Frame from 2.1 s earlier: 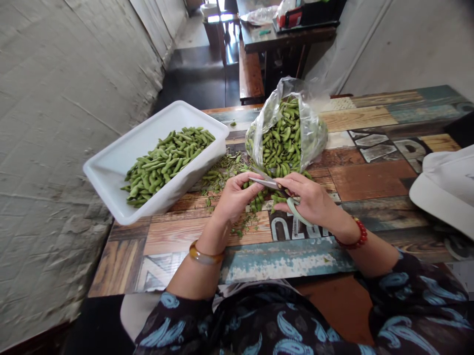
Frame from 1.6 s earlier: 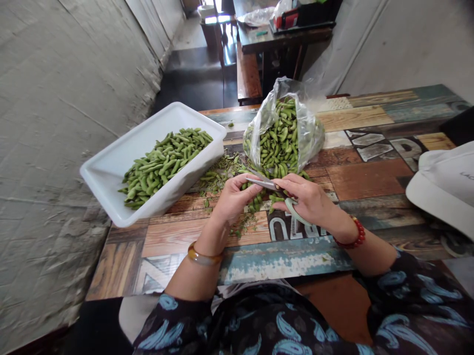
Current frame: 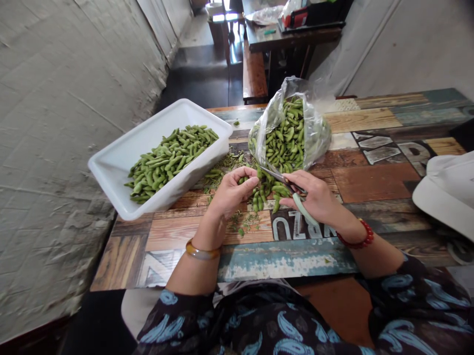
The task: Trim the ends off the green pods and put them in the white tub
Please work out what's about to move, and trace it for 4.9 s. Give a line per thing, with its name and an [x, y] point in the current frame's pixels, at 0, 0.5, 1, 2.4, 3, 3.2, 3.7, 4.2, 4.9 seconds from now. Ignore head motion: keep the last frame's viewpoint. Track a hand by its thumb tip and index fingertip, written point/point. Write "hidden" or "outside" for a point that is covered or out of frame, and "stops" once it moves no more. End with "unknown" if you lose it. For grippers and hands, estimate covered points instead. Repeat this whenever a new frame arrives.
scissors with pale green handles: [287, 183] [285, 188] [283, 191] [284, 187] [284, 190] [284, 190] [287, 185] [294, 187] [304, 180]
small handful of green pods: [246, 179] [247, 183] [249, 186] [251, 183] [252, 185] [252, 185] [225, 199] hidden hidden
left hand: [262, 179]/[256, 180] [263, 180]/[264, 184] [270, 187]/[266, 192] [270, 183]/[266, 180] [274, 185]/[268, 186] [274, 185]/[268, 186] [231, 156]/[229, 158] [171, 128]/[172, 124] [249, 179]/[252, 180]
right hand: [280, 201]/[278, 179] [280, 204]/[275, 184] [278, 211]/[272, 186] [277, 204]/[274, 180] [277, 207]/[273, 181] [278, 205]/[273, 183] [281, 202]/[280, 182] [285, 203]/[283, 183] [291, 191]/[290, 171]

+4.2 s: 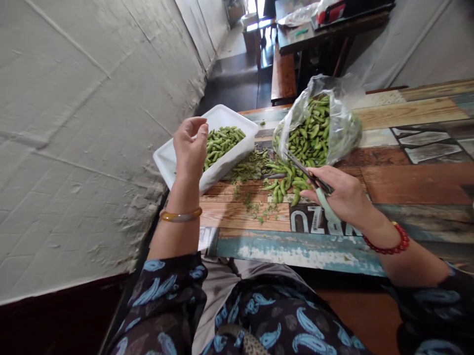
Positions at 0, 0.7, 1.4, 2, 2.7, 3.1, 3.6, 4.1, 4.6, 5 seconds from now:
scissors with pale green handles: [311, 177] [321, 171] [321, 167] [329, 165] [326, 164] [324, 165] [304, 176] [299, 183] [298, 184] [302, 180]
small handful of green pods: hidden hidden [280, 163] [267, 166] [261, 176] [268, 185] [268, 173] [270, 179] [269, 180] [267, 175]
left hand: [209, 125]/[210, 122] [270, 172]/[273, 172] [278, 170]/[282, 168] [270, 171]/[268, 174] [273, 178]/[274, 181] [271, 188]/[271, 188] [275, 174]/[273, 174] [285, 181]/[284, 177] [284, 180]/[287, 181] [279, 174]/[279, 177]
right hand: [301, 192]/[301, 173] [308, 181]/[308, 163] [308, 179]/[309, 161] [313, 177]/[314, 157] [311, 179]/[312, 159] [310, 179]/[311, 159] [297, 194]/[297, 172] [292, 200]/[288, 178] [292, 200]/[287, 180] [297, 193]/[295, 174]

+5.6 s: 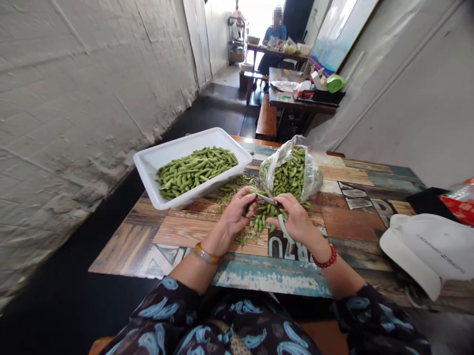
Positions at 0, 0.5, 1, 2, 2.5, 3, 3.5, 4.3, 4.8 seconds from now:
small handful of green pods: [251, 198] [255, 198] [256, 197] [253, 195] [252, 195] [261, 194] [251, 198] [259, 192] [260, 192]
left hand: [259, 197]/[253, 193] [264, 197]/[260, 197] [260, 192]/[257, 195] [260, 191]/[260, 185] [265, 195]/[264, 194] [261, 192]/[264, 198] [265, 201]/[258, 205] [260, 192]/[254, 193] [261, 193]/[254, 193]
right hand: [268, 218]/[271, 202] [264, 213]/[269, 201] [270, 211]/[273, 199] [273, 209]/[275, 196] [268, 218]/[268, 200] stops

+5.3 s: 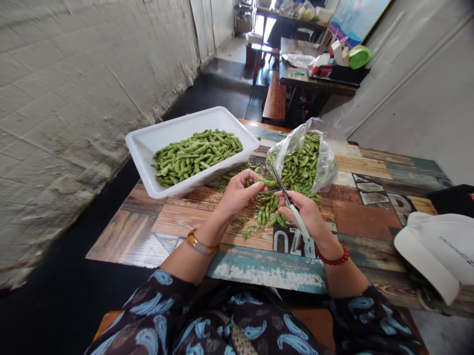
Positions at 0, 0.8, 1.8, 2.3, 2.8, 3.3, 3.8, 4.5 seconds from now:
small handful of green pods: [267, 183] [264, 180] [264, 181] [224, 175] [249, 182] [258, 180] [268, 183] [269, 189]
left hand: [267, 183]/[260, 184] [264, 181]/[257, 182] [264, 182]/[258, 183] [234, 157]/[231, 161] [258, 187]/[260, 169] [270, 186]/[269, 183] [272, 186]/[270, 192] [274, 194]/[271, 197]

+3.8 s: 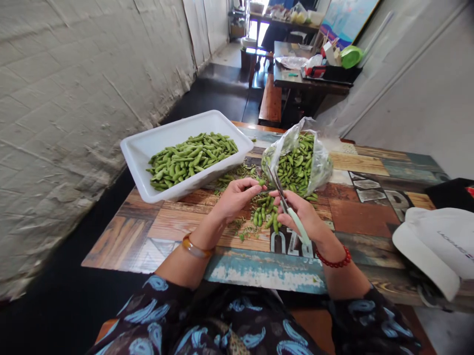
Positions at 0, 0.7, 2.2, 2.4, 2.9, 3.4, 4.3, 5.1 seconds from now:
small handful of green pods: [261, 183] [262, 189] [256, 187] [255, 189] [221, 175] [248, 179] [254, 194] [257, 187]
left hand: [265, 187]/[264, 192] [267, 195]/[265, 197] [267, 188]/[258, 193] [266, 188]/[258, 194] [220, 156]/[232, 159] [253, 188]/[255, 167] [271, 196]/[271, 204] [259, 182]/[255, 185]
right hand: [273, 214]/[270, 196] [268, 217]/[266, 203] [268, 213]/[267, 200] [270, 214]/[267, 202] [273, 209]/[270, 196] [272, 210]/[271, 195] [270, 217]/[269, 194] [275, 204]/[276, 188]

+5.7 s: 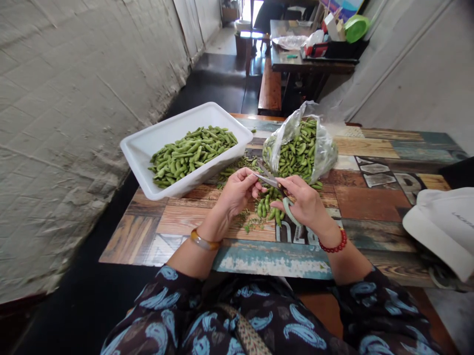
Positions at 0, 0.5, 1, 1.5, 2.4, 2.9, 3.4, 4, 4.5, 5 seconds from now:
scissors with pale green handles: [279, 185] [281, 189] [298, 180] [295, 181] [283, 189] [282, 187] [282, 187] [287, 187] [292, 183] [291, 183]
small handful of green pods: [253, 182] [263, 181] [261, 184] [266, 178] [255, 181] [257, 176] [260, 174] [257, 174] [261, 175] [264, 176]
left hand: [262, 172]/[255, 179] [263, 172]/[255, 181] [270, 185]/[269, 187] [271, 183]/[265, 184] [271, 182]/[268, 185] [267, 179]/[262, 178] [263, 174]/[256, 174] [260, 173]/[255, 172] [270, 191]/[269, 191] [265, 178]/[261, 182]
right hand: [273, 203]/[272, 180] [273, 203]/[273, 182] [285, 188]/[288, 171] [282, 190]/[286, 173] [273, 206]/[274, 186] [272, 200]/[274, 184] [270, 204]/[274, 183] [275, 197]/[277, 181] [279, 191]/[282, 174] [280, 192]/[281, 176]

